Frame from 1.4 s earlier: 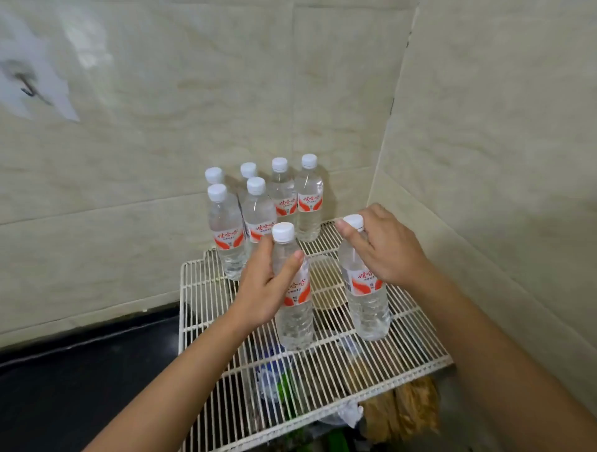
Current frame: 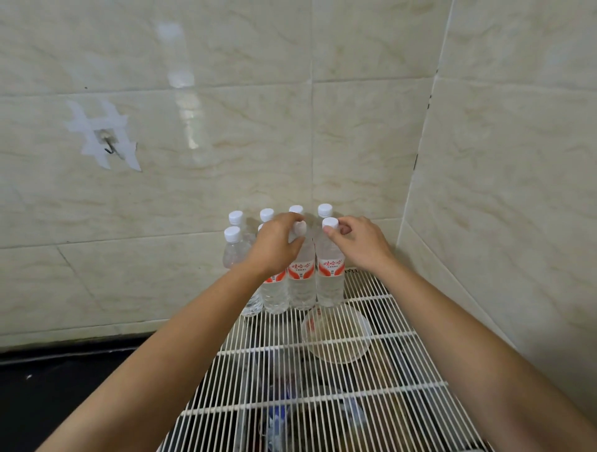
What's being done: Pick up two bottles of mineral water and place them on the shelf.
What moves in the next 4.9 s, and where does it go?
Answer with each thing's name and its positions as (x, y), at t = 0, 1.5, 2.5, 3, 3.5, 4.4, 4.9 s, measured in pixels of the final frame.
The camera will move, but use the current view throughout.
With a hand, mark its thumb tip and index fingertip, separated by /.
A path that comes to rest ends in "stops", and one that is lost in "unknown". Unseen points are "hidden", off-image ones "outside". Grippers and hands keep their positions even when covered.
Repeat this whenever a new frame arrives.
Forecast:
right hand: (326, 226)/(333, 224) outside outside outside outside outside outside

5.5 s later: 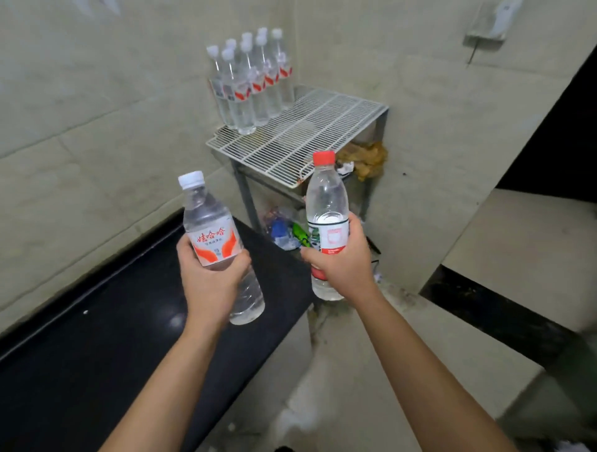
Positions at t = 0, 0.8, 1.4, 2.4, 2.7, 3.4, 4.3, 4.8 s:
white-capped water bottle: (220, 248) (276, 75) (256, 74) (262, 91) (262, 91) (256, 94) stops
red-capped water bottle: (328, 228) (355, 82) (298, 59) (279, 81) (277, 81) (273, 81) stops
left hand: (249, 255)/(212, 232) (284, 46)/(268, 61) (262, 56)/(252, 59) (253, 65)/(242, 53) (252, 64)/(244, 54) (247, 67)/(240, 56) (239, 75)/(213, 67) (212, 192)/(163, 206)
right hand: (302, 252)/(328, 218) (346, 57)/(346, 66) (295, 42)/(291, 42) (273, 56)/(256, 46) (268, 54)/(258, 48) (258, 55)/(257, 51) (267, 54)/(255, 29) (233, 155)/(204, 135)

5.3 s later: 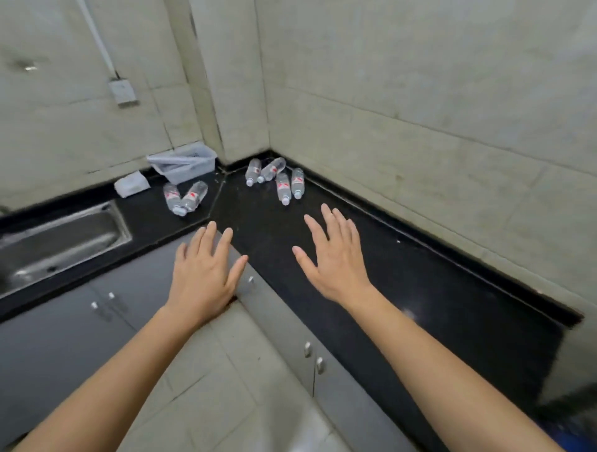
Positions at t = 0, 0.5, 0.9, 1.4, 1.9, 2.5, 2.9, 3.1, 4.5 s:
white-capped water bottle: (173, 199) (173, 199) (173, 199) (173, 199) (170, 203) (167, 203) (206, 170) (228, 145) outside
white-capped water bottle: (193, 197) (193, 197) (193, 197) (193, 197) (194, 197) (222, 206) (252, 181) (268, 162) outside
left hand: (242, 258)/(224, 237) (195, 214)/(182, 206) (169, 209)/(160, 194) (152, 199)/(159, 184) (157, 211)/(171, 203) (170, 208)/(170, 199) (211, 172)/(210, 163) (236, 143)/(234, 136) outside
right hand: (298, 248)/(311, 220) (243, 209)/(250, 193) (206, 191)/(209, 178) (189, 190)/(185, 180) (193, 197)/(190, 195) (212, 204)/(229, 202) (243, 175)/(260, 176) (258, 152)/(278, 157) outside

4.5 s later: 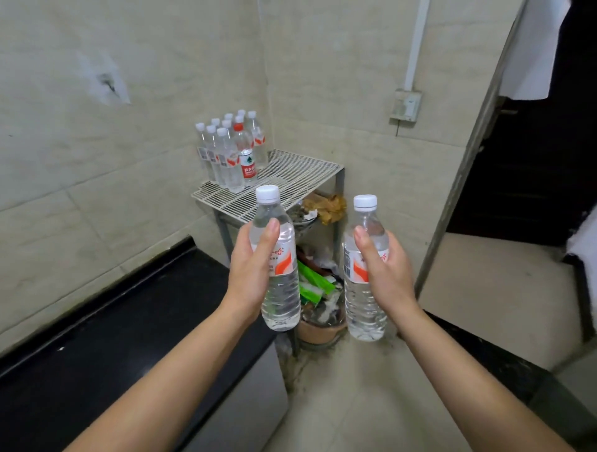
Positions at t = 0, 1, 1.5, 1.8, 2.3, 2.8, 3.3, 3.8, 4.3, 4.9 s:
white-capped water bottle: (276, 259) (278, 154) (272, 152) (273, 154) (264, 140) (258, 146) (258, 147) (255, 144) (255, 144) hidden
white-capped water bottle: (366, 268) (302, 133) (296, 140) (298, 136) (292, 138) (273, 134) (274, 134) (280, 120) (280, 120) hidden
left hand: (276, 222)/(274, 223) (276, 127)/(270, 122) (272, 133)/(261, 125) (272, 132)/(264, 124) (263, 120)/(256, 113) (256, 125)/(250, 120) (258, 126)/(249, 119) (245, 141)/(223, 137) (215, 204)/(184, 209) outside
right hand: (360, 230)/(357, 236) (296, 114)/(298, 117) (292, 129)/(287, 132) (288, 122)/(279, 117) (280, 121)/(275, 117) (261, 122)/(259, 115) (262, 120)/(262, 114) (260, 137)/(252, 119) (227, 199)/(206, 181) (54, 385)/outside

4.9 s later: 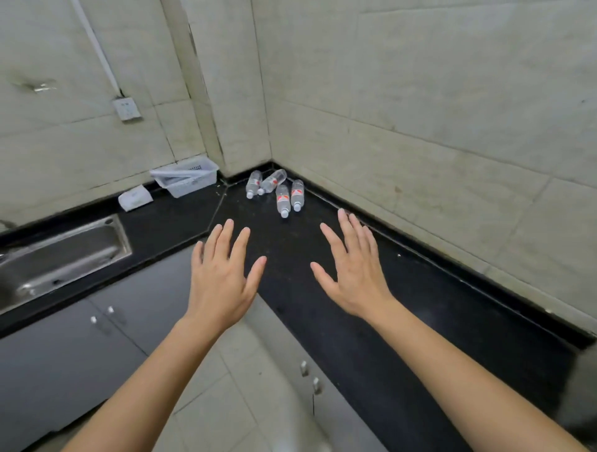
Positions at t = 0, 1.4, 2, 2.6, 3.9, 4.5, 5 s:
white-capped water bottle: (283, 200) (283, 200) (283, 200) (266, 205) (267, 148) (269, 172) (274, 300)
white-capped water bottle: (298, 194) (298, 194) (297, 193) (292, 192) (291, 160) (258, 200) (179, 404)
left hand: (259, 260)/(242, 235) (246, 183)/(248, 175) (275, 206)/(291, 195) (260, 212)/(271, 200) (271, 131)/(274, 134) (282, 150)/(288, 153) (299, 280)/(313, 284)
right hand: (316, 263)/(328, 225) (276, 193)/(291, 183) (293, 206)/(307, 203) (289, 200)/(303, 196) (288, 142)/(298, 151) (277, 185)/(285, 204) (230, 404)/outside

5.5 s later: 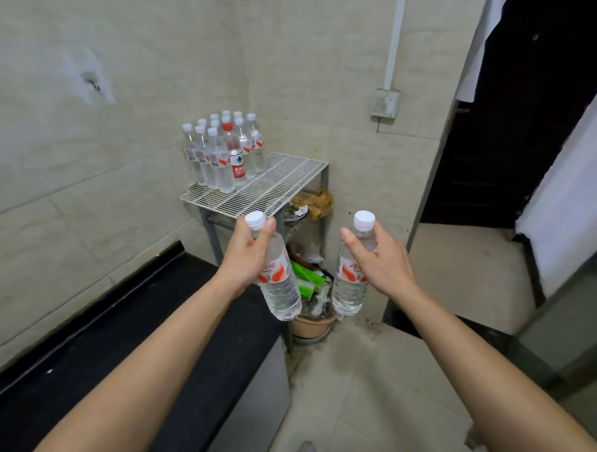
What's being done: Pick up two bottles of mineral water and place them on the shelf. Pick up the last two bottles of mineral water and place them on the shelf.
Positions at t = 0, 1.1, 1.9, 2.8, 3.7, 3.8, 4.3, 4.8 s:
white-capped water bottle: (274, 267) (250, 151) (248, 154) (242, 153) (240, 152) (240, 152) hidden hidden
white-capped water bottle: (354, 266) (278, 146) (259, 150) (250, 153) (254, 145) (254, 145) hidden hidden
left hand: (271, 217)/(265, 221) (246, 126)/(241, 128) (244, 138)/(239, 139) (233, 136)/(227, 131) (218, 178)/(194, 174) (218, 200)/(194, 198) (189, 339)/(139, 370) outside
right hand: (344, 230)/(354, 237) (271, 123)/(274, 126) (251, 123)/(245, 122) (243, 131)/(238, 130) (237, 171)/(224, 155) (233, 190)/(216, 175) (200, 289)/(164, 272) outside

